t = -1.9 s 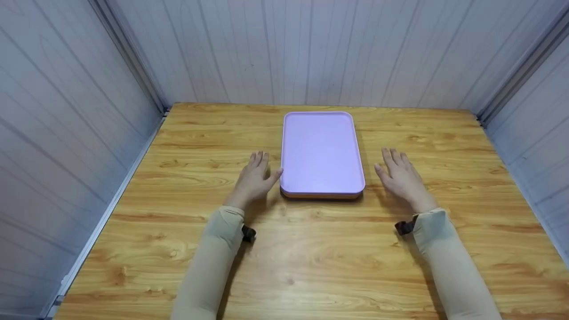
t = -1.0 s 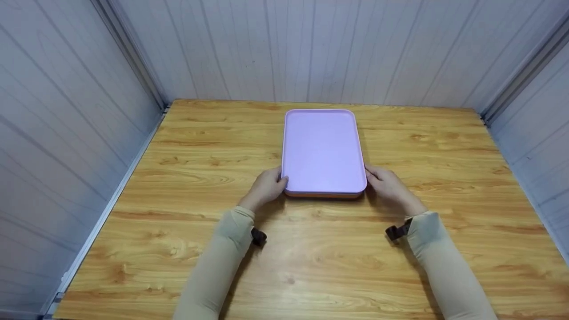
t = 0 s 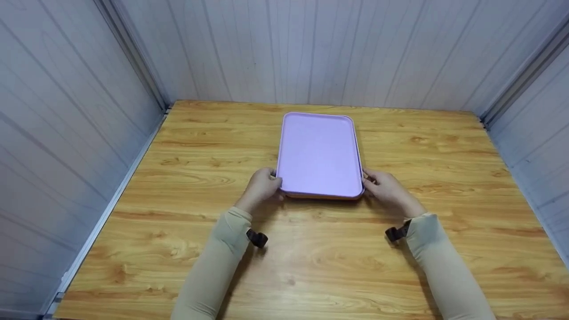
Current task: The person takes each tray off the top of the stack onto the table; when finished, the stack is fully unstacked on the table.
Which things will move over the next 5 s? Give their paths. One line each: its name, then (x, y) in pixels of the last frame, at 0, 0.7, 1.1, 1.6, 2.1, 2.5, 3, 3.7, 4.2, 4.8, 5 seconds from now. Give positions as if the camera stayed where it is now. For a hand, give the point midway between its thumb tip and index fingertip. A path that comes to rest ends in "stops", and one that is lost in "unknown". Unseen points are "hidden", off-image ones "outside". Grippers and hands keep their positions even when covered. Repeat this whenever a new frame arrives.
pinkish purple tray: (318, 154) (310, 150) (303, 142) (281, 139) (262, 136) (250, 138) (231, 141) (211, 148) (203, 152) (193, 154) (190, 154)
left hand: (277, 179) (267, 169) (259, 165) (237, 162) (217, 162) (204, 164) (188, 168) (166, 174) (157, 177) (144, 179) (142, 181)

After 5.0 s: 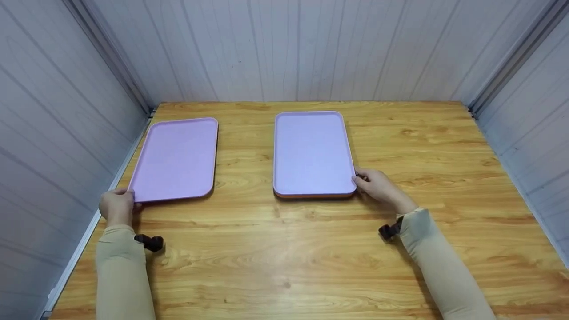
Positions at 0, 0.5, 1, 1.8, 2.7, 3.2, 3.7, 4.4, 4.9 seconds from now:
left hand: (128, 189) (123, 191) (119, 193) (116, 195) (130, 178) (216, 167) (259, 172) (275, 178) (275, 179)

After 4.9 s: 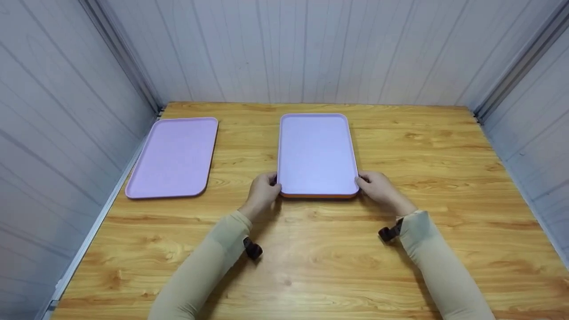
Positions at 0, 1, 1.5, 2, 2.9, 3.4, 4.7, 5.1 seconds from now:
lavender tray: (317, 154) (309, 154) (299, 153) (289, 153) (271, 151) (263, 151) (248, 150) (249, 150)
left hand: (279, 179) (269, 179) (258, 178) (247, 177) (229, 177) (218, 176) (203, 175) (203, 175)
right hand: (353, 180) (342, 177) (332, 177) (323, 177) (305, 175) (295, 168) (278, 168) (276, 172)

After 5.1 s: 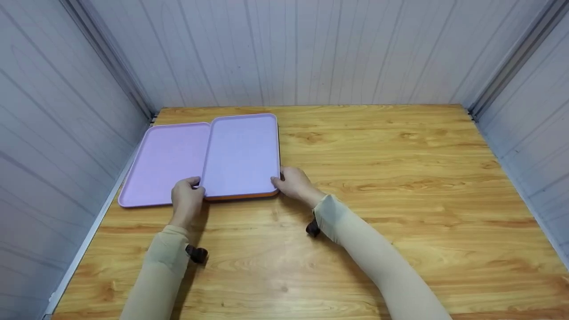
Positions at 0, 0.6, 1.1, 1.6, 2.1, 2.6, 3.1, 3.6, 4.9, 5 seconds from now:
lavender tray: (242, 155) (242, 155) (244, 153) (249, 150) (257, 146) (278, 142) (298, 139) (311, 139) (318, 154) (318, 154)
right hand: (270, 176) (274, 177) (276, 171) (281, 163) (292, 159) (313, 155) (333, 155) (346, 156) (351, 170) (350, 171)

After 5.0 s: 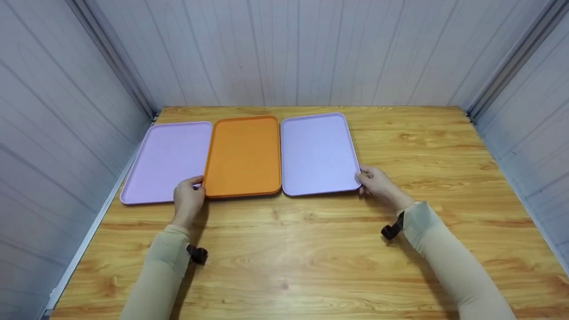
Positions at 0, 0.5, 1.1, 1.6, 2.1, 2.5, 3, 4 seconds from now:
right hand: (350, 170) (350, 174) (350, 180) (350, 177) (347, 161) (330, 162) (310, 163) (277, 166)

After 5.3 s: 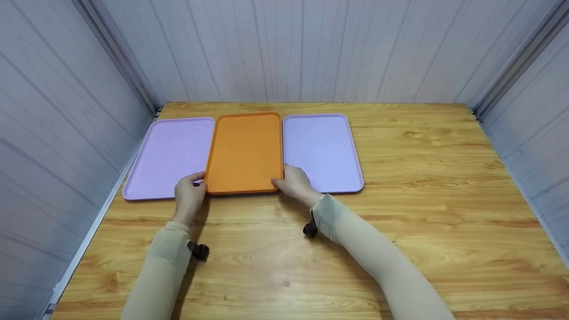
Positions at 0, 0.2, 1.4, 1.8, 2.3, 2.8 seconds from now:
orange tray: (246, 152) (246, 152) (256, 148) (272, 141) (303, 131) (339, 126)
right hand: (273, 175) (275, 174) (295, 156) (311, 150) (342, 145) (379, 144)

